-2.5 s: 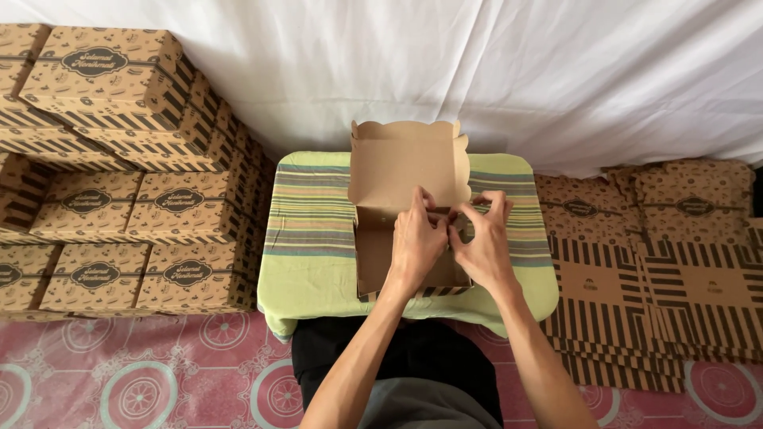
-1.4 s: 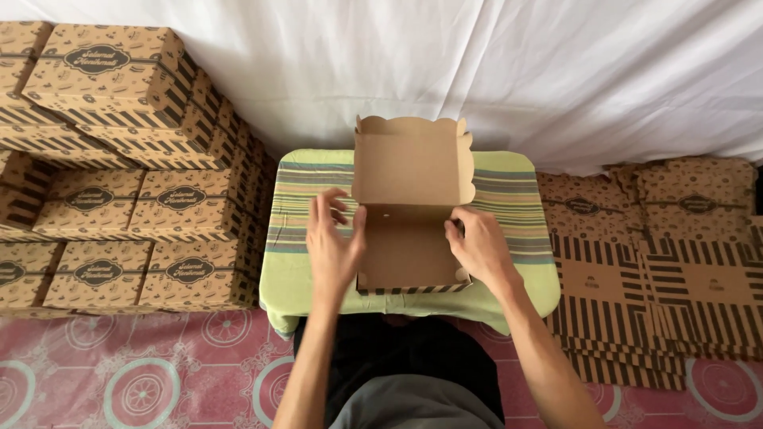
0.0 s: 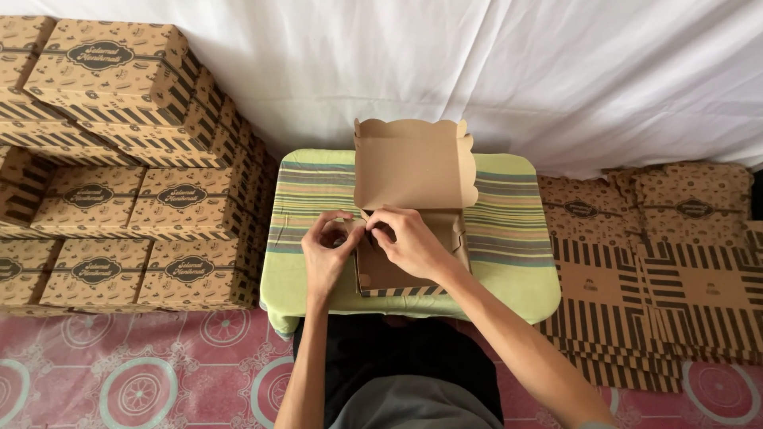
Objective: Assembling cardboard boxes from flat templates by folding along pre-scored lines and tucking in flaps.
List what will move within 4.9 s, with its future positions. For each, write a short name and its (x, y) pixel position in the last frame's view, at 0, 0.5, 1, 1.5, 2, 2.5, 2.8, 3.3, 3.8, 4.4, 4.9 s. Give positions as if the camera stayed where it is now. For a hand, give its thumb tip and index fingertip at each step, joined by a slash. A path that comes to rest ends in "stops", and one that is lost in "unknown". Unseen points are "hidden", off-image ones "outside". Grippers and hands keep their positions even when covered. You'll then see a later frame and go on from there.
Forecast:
brown printed cardboard box: (412, 209) (412, 209) (412, 209) (413, 209) (412, 207) (412, 207) (412, 207) (408, 207) (409, 209) (407, 209) (382, 181)
left hand: (363, 231)/(352, 219) (363, 231)/(356, 222) (364, 233)/(358, 223) (361, 233)/(356, 223) (364, 233)/(360, 222) (368, 232)/(360, 212) (370, 236)/(362, 214) (370, 241)/(363, 212) (359, 243)/(362, 220) (335, 218)/(362, 214) (332, 217)/(345, 207)
right hand: (377, 231)/(367, 231) (376, 232)/(365, 233) (373, 233)/(362, 218) (374, 229)/(363, 224) (377, 230)/(358, 224) (376, 239)/(361, 221) (380, 231)/(376, 235) (368, 225)/(374, 244) (368, 228)/(383, 247) (339, 233)/(363, 253) (384, 255)/(380, 256)

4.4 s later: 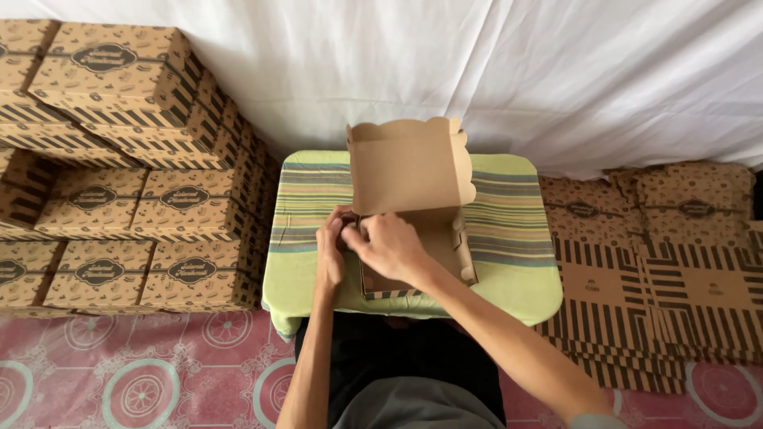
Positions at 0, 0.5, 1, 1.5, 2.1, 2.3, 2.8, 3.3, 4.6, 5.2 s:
brown printed cardboard box: (410, 209) (386, 181) (397, 229) (414, 211) (414, 225) stops
left hand: (340, 218)/(365, 214) (335, 218)/(348, 207) (322, 208)/(329, 188) (365, 221)/(359, 194) (368, 245)/(363, 212) (393, 270)/(388, 234) (446, 291)/(435, 248) (445, 295)/(446, 253) (442, 289)/(436, 245) (451, 291)/(437, 244)
right hand: (344, 233)/(367, 252) (388, 255)/(383, 256) (448, 218)/(444, 214) (460, 185)/(456, 181) (475, 263)/(455, 232) (459, 268)/(440, 238) (450, 291)/(432, 237) (451, 277)/(445, 241) (444, 274)/(446, 241) (454, 313)/(457, 273)

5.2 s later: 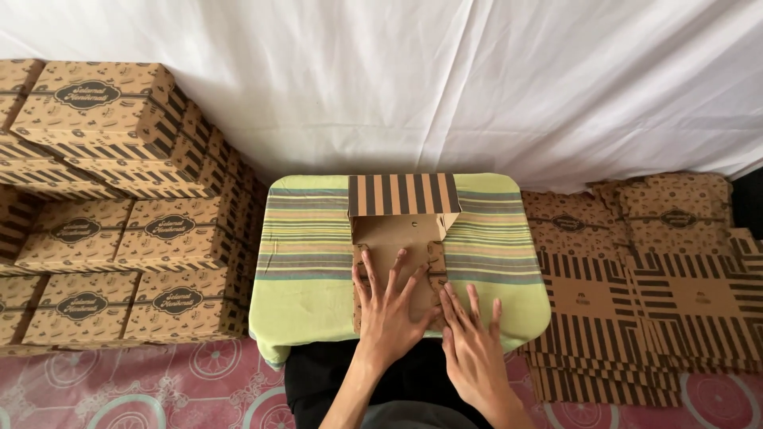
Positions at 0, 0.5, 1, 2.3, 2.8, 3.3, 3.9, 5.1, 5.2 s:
left hand: (440, 310)/(424, 264) (433, 309)/(422, 266) (422, 297)/(409, 254) (375, 328)/(368, 307) (358, 304)/(360, 295) (360, 300)/(362, 293) (347, 301)/(349, 286) (354, 301)/(340, 266) (354, 303)/(342, 268)
right hand: (445, 333)/(445, 291) (439, 289)/(433, 250) (431, 285)/(433, 251) (439, 315)/(438, 293) (451, 311)/(445, 305) (404, 326)/(392, 317) (359, 311)/(358, 300) stops

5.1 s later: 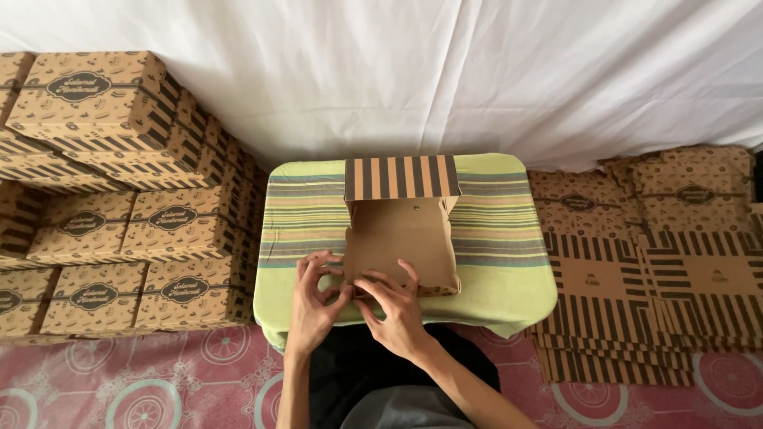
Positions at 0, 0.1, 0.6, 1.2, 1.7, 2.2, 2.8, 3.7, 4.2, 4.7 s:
left hand: (352, 290)/(337, 255) (353, 291)/(339, 257) (355, 292)/(345, 260) (355, 291)/(346, 260) (358, 293)/(347, 261) (359, 293)/(360, 287) (367, 291)/(365, 288) (459, 301)/(455, 280) stops
right hand: (359, 300)/(354, 284) (359, 301)/(354, 285) (358, 300)/(353, 284) (359, 299)/(353, 283) (373, 289)/(370, 286) (366, 287)/(364, 295) (452, 274)/(449, 275) (470, 290)/(461, 280) (466, 299)/(462, 281) (462, 297)/(460, 281)

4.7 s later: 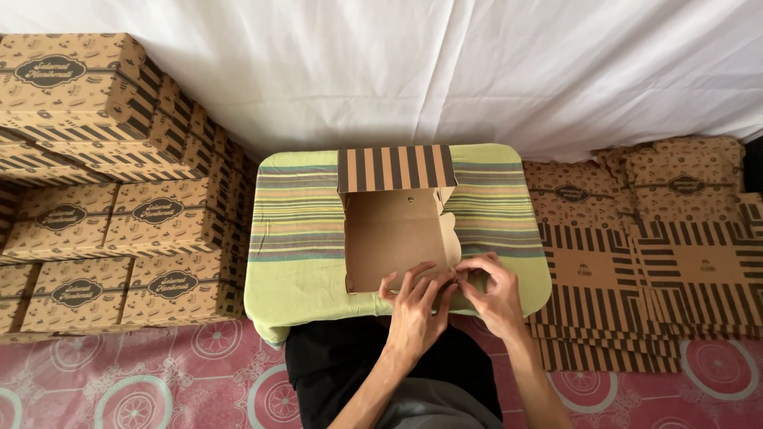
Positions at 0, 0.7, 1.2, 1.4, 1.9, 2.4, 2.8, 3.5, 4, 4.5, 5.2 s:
brown printed cardboard box: (397, 218) (396, 219) (398, 218) (397, 216) (397, 219) (403, 219) (429, 209) (429, 174) (389, 179) (381, 188) (402, 192)
left hand: (449, 286)/(452, 275) (454, 278)/(446, 275) (445, 276)/(445, 252) (441, 275)/(442, 246) (437, 275)/(446, 259) (374, 305)/(374, 300) (431, 316)/(445, 289) (363, 237)/(343, 204) (358, 234)/(317, 192) (338, 223)/(300, 190) (352, 233)/(343, 202)
right hand: (456, 288)/(454, 271) (456, 283)/(453, 272) (453, 277)/(449, 267) (453, 274)/(449, 272) (457, 274)/(450, 282) (463, 283)/(461, 277) (443, 325)/(445, 285) (510, 177)/(518, 142) (440, 189)/(429, 144) (438, 203)/(409, 165) (463, 155)/(465, 124)

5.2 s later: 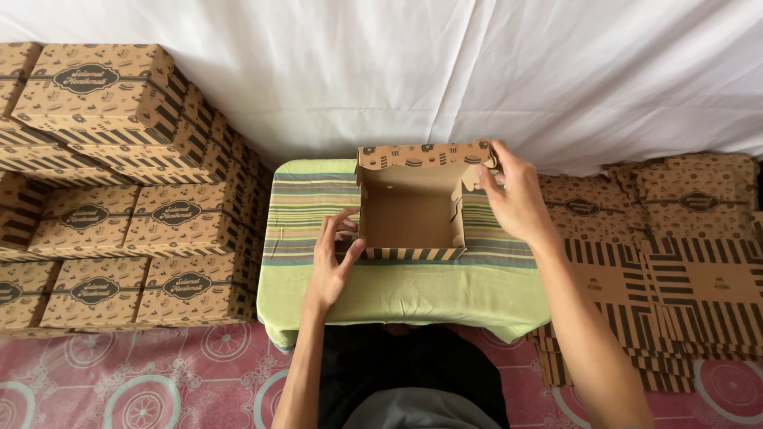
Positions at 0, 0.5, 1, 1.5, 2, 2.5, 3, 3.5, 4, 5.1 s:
brown printed cardboard box: (415, 201) (414, 216) (410, 218) (412, 218) (410, 219) (410, 217) (408, 215) (412, 216) (411, 219) (58, 232)
left hand: (366, 239)/(358, 210) (365, 239)/(357, 208) (358, 248)/(352, 217) (354, 252)/(361, 230) (363, 246)/(363, 230) (366, 241)/(364, 226) (418, 218)/(405, 187) (396, 183)/(392, 167) (351, 215)/(346, 190) (78, 259)/(29, 264)
right hand: (476, 167)/(477, 138) (475, 196)/(461, 170) (462, 260)/(457, 219) (465, 259)/(462, 228) (462, 261)/(459, 236) (457, 256)/(458, 238) (433, 203)/(439, 164) (441, 215)/(457, 172) (447, 217)/(453, 172) (425, 240)/(417, 221)

